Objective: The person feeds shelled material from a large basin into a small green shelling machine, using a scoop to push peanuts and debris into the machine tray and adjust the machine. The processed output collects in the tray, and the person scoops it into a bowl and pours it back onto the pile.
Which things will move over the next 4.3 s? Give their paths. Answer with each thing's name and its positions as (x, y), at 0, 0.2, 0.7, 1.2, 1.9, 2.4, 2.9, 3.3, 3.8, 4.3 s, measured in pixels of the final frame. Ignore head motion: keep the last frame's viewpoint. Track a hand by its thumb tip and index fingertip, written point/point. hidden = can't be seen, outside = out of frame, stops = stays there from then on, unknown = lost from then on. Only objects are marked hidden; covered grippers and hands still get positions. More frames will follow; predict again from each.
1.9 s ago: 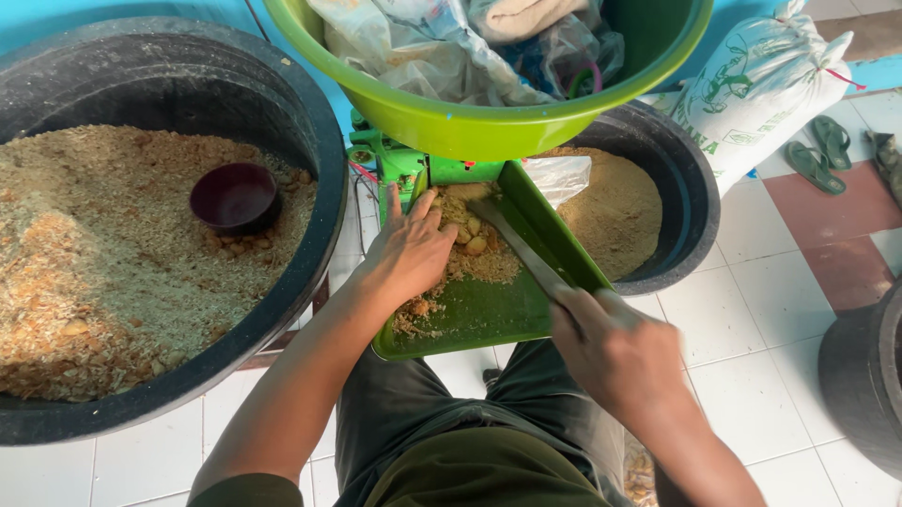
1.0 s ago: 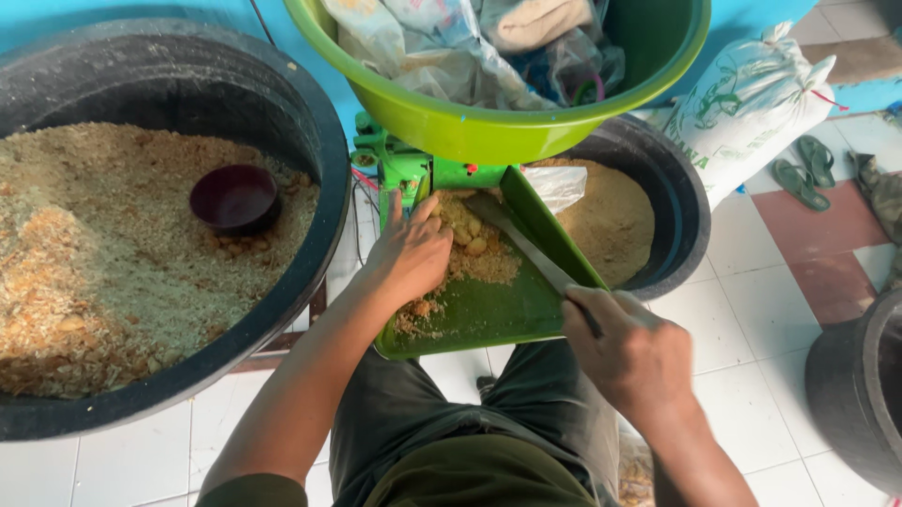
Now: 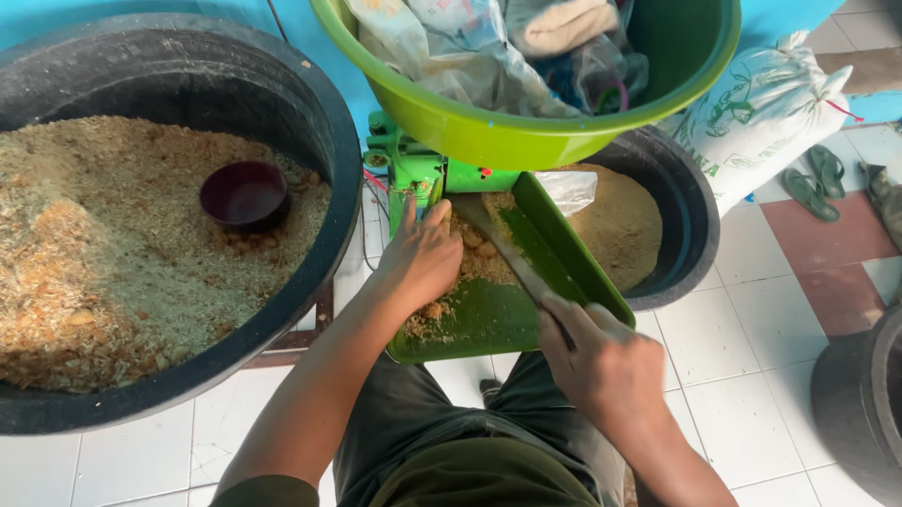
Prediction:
long wooden spatula: (516, 265) (514, 255) (549, 252) (641, 290) (684, 301) (573, 297) (581, 311) (549, 290) (544, 271) (548, 271)
left hand: (442, 254)/(439, 253) (442, 252)/(441, 252) (445, 237)/(440, 248) (453, 312)/(436, 306) (451, 290)/(446, 284) (448, 248)/(456, 243) (445, 221)/(442, 229) (449, 216)/(455, 209) (447, 238)/(458, 221) (434, 213)/(442, 215)
right hand: (541, 315)/(546, 296) (542, 302)/(546, 282) (581, 301)/(593, 286) (708, 345)/(742, 344) (826, 348)/(824, 348) (639, 360)/(685, 346) (647, 364)/(682, 364) (561, 351)/(611, 328) (577, 307)/(628, 308) (572, 318)/(618, 326)

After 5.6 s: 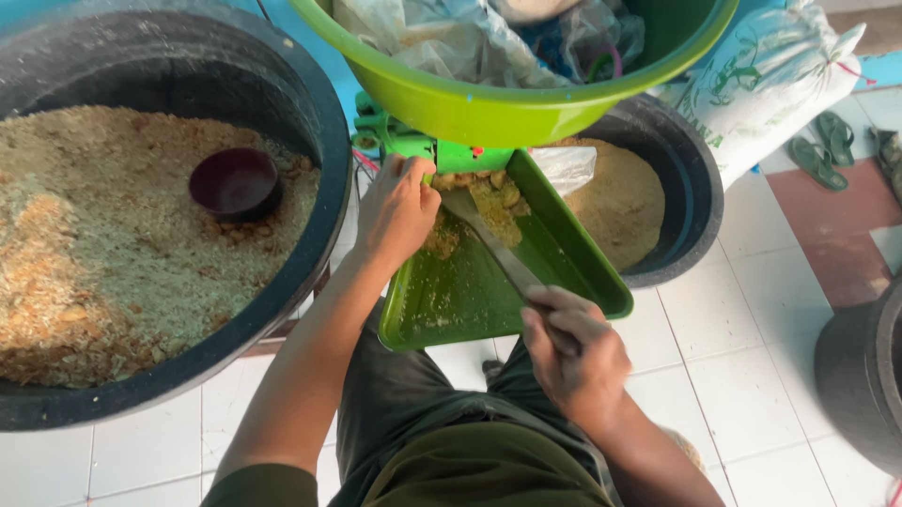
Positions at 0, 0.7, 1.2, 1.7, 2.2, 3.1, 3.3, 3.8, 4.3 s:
long wooden spatula: (510, 265) (517, 262) (492, 257) (544, 261) (574, 251) (575, 263) (575, 268) (564, 260) (537, 276)
right hand: (528, 321)/(569, 321) (546, 315)/(587, 308) (507, 315)/(539, 309) (577, 304)/(601, 297) (610, 294)/(641, 293) (617, 324)/(646, 318) (607, 318)/(639, 319) (595, 313)/(628, 315) (557, 341)/(593, 338)

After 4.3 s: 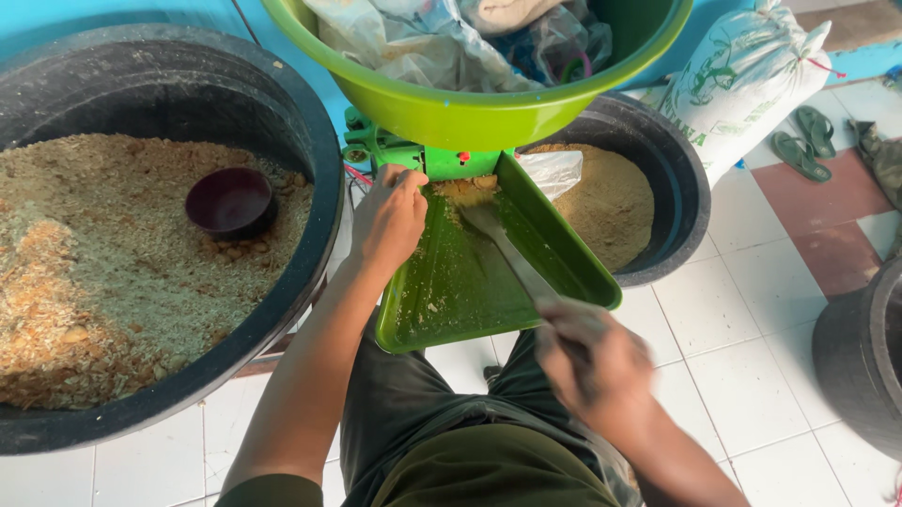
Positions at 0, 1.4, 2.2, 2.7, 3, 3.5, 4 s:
long wooden spatula: (524, 273) (551, 245) (554, 261) (537, 247) (531, 243) (514, 269) (484, 240)
right hand: (547, 335)/(580, 329) (586, 290)/(622, 289) (582, 298)/(617, 302) (562, 291)/(591, 293) (558, 294)/(583, 290) (555, 319)/(585, 310) (499, 297)/(517, 285)

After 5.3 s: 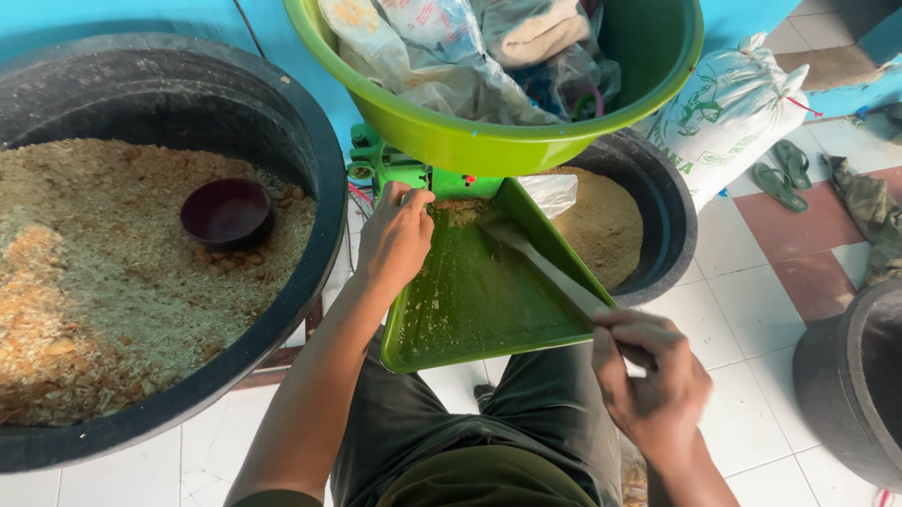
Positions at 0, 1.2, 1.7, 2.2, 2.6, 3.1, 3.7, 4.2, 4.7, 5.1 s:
long wooden spatula: (564, 282) (543, 276) (544, 280) (507, 262) (526, 265) (516, 269) (520, 255) (510, 274) (527, 259) (510, 278)
right hand: (594, 327)/(621, 322) (577, 321)/(599, 315) (582, 316)/(606, 315) (533, 315)/(543, 300) (560, 321)/(563, 300) (558, 321)/(557, 296) (543, 301)/(542, 275) (553, 324)/(551, 298) (559, 312)/(559, 286) (555, 329)/(552, 303)

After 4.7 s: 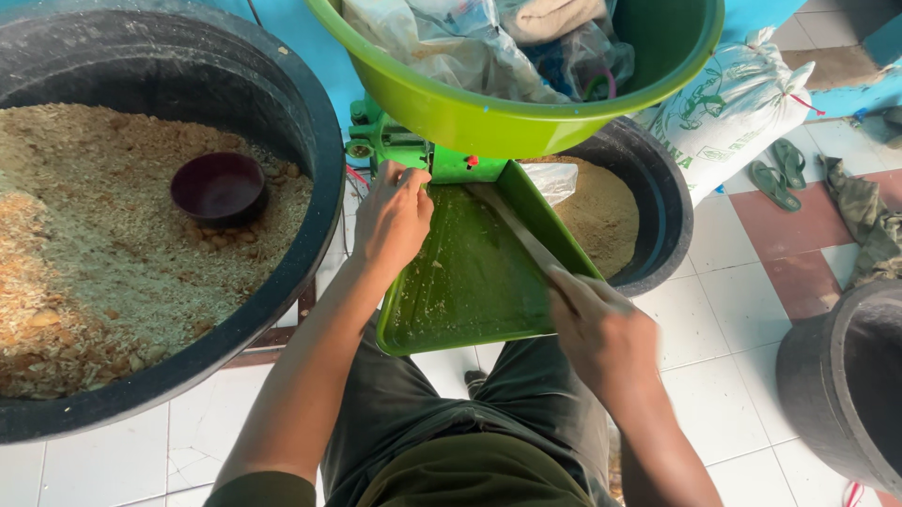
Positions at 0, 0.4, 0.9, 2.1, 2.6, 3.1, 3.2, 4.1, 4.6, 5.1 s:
long wooden spatula: (528, 242) (511, 261) (581, 266) (663, 308) (610, 278) (560, 249) (495, 243) (272, 190) (287, 223) (321, 219)
small maroon bowl: (218, 190) (218, 190) (218, 190) (218, 190) (218, 190) (236, 198) (232, 202) (260, 214) (260, 228) (247, 228)
left hand: (422, 193)/(422, 178) (422, 193)/(419, 177) (422, 192)/(417, 177) (243, 146)/(217, 134) (183, 189)/(173, 189) (244, 198)/(203, 152) (244, 204)/(193, 154) (274, 231)/(262, 156) (264, 226)/(244, 180) (240, 225)/(229, 200)
right hand: (559, 297)/(559, 271) (555, 313)/(553, 288) (643, 322)/(660, 304) (770, 323)/(764, 328) unknown

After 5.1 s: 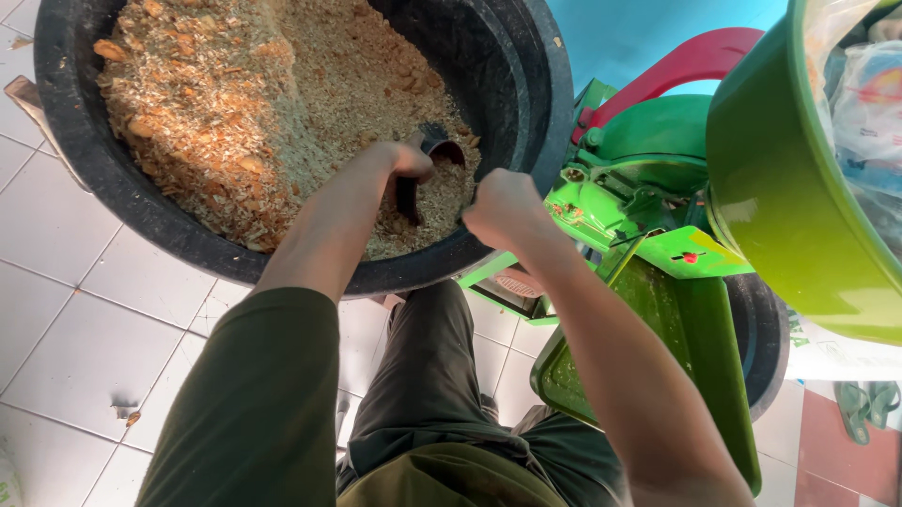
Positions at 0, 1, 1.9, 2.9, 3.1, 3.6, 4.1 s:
long wooden spatula: (528, 222) (664, 288) (799, 464) (782, 496) (748, 440) (796, 454) (690, 334)
small maroon bowl: (430, 175) (465, 170) (784, 393) (789, 399) (753, 371) (490, 112) (362, 54)
left hand: (439, 175)/(431, 143) (403, 152)/(433, 148) (645, 372)/(733, 289) (618, 364)/(678, 290) (598, 353)/(613, 255) (467, 133)/(463, 7) (379, 92)/(405, 9)
right hand: (477, 214)/(482, 213) (712, 393)/(733, 354) outside outside outside outside/(830, 482) (759, 408)/(765, 361)

